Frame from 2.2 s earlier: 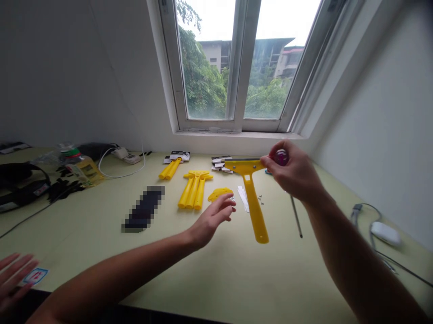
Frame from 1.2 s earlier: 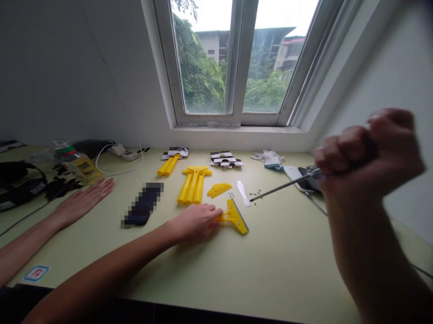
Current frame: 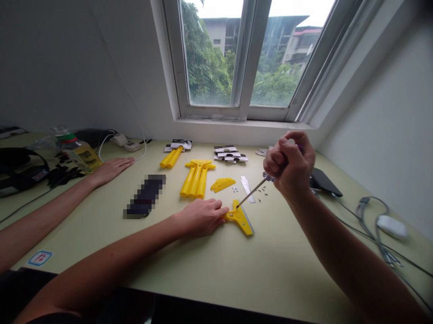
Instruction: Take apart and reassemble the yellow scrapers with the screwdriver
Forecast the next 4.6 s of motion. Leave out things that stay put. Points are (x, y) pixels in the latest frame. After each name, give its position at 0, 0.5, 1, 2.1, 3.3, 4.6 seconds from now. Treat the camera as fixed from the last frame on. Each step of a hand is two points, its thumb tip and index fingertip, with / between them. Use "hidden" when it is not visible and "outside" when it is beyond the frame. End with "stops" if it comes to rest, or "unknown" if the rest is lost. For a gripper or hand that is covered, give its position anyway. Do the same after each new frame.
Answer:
purple-handled screwdriver: (267, 177) (268, 176) (255, 169) (265, 170) (258, 167) (253, 171)
left hand: (225, 222)/(227, 214) (224, 222)/(228, 213) (224, 221)/(228, 213) (224, 221)/(240, 216) (222, 213)/(236, 208) (242, 200)/(241, 201)
right hand: (280, 138)/(285, 142) (279, 135)/(286, 139) (252, 143)/(263, 147) (256, 153)/(253, 149) (248, 148)/(261, 153) (244, 153)/(253, 150)

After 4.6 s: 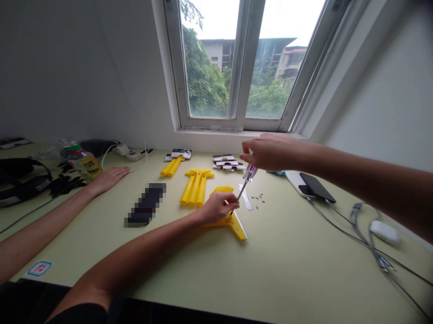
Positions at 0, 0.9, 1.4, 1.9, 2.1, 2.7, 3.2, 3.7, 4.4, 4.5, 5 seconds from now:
purple-handled screwdriver: (248, 178) (245, 179) (245, 180) (245, 181) (245, 183) (254, 178) (260, 174) (280, 163) (308, 160) (309, 159) (302, 169)
metal scraper blade: (242, 224) (242, 231) (243, 233) (242, 234) (241, 234) (241, 235) (241, 235) (241, 235) (241, 235) (241, 235) (241, 231)
left hand: (240, 206)/(238, 208) (243, 215)/(239, 215) (244, 215)/(240, 215) (243, 214)/(240, 214) (244, 215)/(243, 214) (235, 206)/(238, 206) (236, 212)/(243, 209) (242, 209)/(242, 208) (250, 198)/(251, 201) (240, 211)/(243, 210) (227, 230)/(232, 226)
right hand: (239, 162)/(247, 159) (239, 161)/(243, 161) (232, 162)/(234, 156) (238, 164)/(237, 156) (243, 173)/(231, 159) (256, 163)/(250, 151) (262, 158)/(256, 145) (286, 149)/(283, 134) (321, 149)/(330, 134) (320, 147)/(328, 132) (304, 144)/(307, 143)

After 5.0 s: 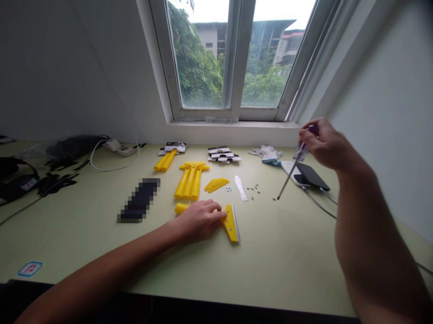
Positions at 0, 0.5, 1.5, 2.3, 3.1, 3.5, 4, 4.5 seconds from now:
purple-handled screwdriver: (298, 158) (294, 155) (291, 153) (300, 150) (251, 178) (250, 178) (250, 179) (250, 182)
metal scraper blade: (236, 222) (237, 222) (236, 224) (236, 224) (237, 214) stops
left hand: (222, 222)/(227, 218) (222, 222)/(227, 217) (261, 190)/(261, 191) (241, 187)/(242, 188) (217, 218)/(227, 213) stops
right hand: (300, 132)/(303, 131) (295, 134)/(299, 134) (303, 124)/(305, 123) (318, 118)/(318, 118) (254, 153)/(258, 152) (255, 153)/(257, 152) (246, 157)/(257, 153) (249, 164)/(258, 162)

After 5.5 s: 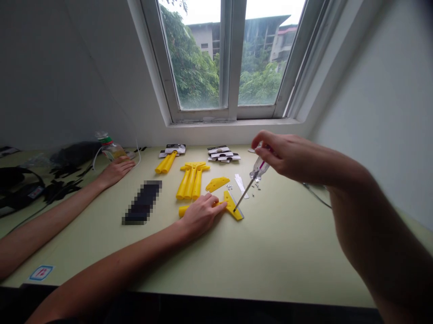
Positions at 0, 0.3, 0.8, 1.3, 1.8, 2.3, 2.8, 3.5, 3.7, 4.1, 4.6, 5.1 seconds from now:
purple-handled screwdriver: (256, 174) (255, 172) (249, 173) (240, 175) (202, 173) (227, 150) (241, 162) (247, 165) (246, 166) (242, 171) stops
left hand: (218, 209)/(227, 205) (218, 209)/(227, 204) (218, 209)/(227, 204) (217, 209)/(226, 204) (215, 203)/(218, 191) (216, 206)/(221, 200) (219, 209)/(223, 201) (218, 211)/(224, 203) stops
right hand: (253, 153)/(253, 153) (245, 150)/(256, 153) (247, 161)/(246, 158) (247, 164)/(243, 160) (199, 179)/(203, 180) (224, 161)/(223, 164) (228, 163)/(242, 174) (230, 164)/(241, 176) (229, 165)/(241, 177) (225, 174)/(231, 168) (230, 168)/(231, 165) (239, 171)/(243, 138)

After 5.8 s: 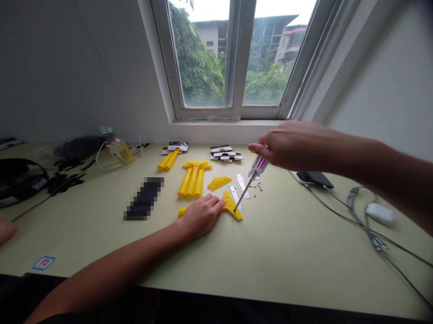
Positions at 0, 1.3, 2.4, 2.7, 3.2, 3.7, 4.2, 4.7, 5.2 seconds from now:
purple-handled screwdriver: (254, 173) (248, 186) (253, 171) (258, 187) (256, 190) (252, 187) (245, 180) (238, 181) (251, 191)
yellow scraper handle: (212, 206) (211, 206) (212, 199) (209, 198) (206, 193) (205, 192) (203, 187) (198, 188) (205, 193)
left hand: (220, 210)/(226, 204) (219, 210)/(225, 204) (219, 204)/(225, 195) (215, 199)/(220, 192) (214, 198)/(219, 188) (212, 195)/(217, 184) (209, 192)/(214, 181) (209, 192)/(212, 182) (209, 198)/(215, 187)
right hand: (251, 160)/(267, 158) (267, 145)/(266, 154) (236, 174)/(241, 177) (238, 192)/(237, 191) (230, 194)/(223, 184) (226, 190)/(222, 176) (224, 187)/(224, 178) (225, 187)/(223, 187) (228, 195)/(229, 195)

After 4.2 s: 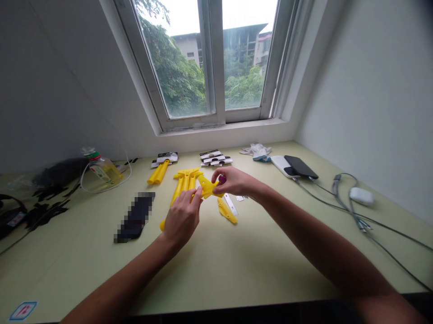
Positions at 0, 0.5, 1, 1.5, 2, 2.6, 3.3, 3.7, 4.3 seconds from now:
purple-handled screwdriver: (233, 184) (227, 186) (241, 193) (242, 197) (243, 194) (272, 181) (268, 176) (266, 171) (266, 170)
yellow scraper handle: (194, 197) (189, 198) (197, 202) (195, 209) (195, 207) (186, 198) (181, 183) (180, 186) (181, 187)
left hand: (200, 201)/(204, 189) (200, 200)/(203, 190) (201, 206)/(207, 195) (200, 209)/(207, 199) (203, 210)/(209, 201) (190, 196)/(192, 186) (191, 174)/(184, 172) (194, 175)/(187, 169) (195, 177)/(191, 173)
right hand: (214, 193)/(213, 184) (215, 194)/(214, 194) (220, 201)/(221, 200) (220, 202)/(221, 207) (222, 206)/(217, 205) (252, 189)/(250, 187) (249, 184)/(247, 182) (248, 179)/(252, 179) (250, 179)/(253, 176)

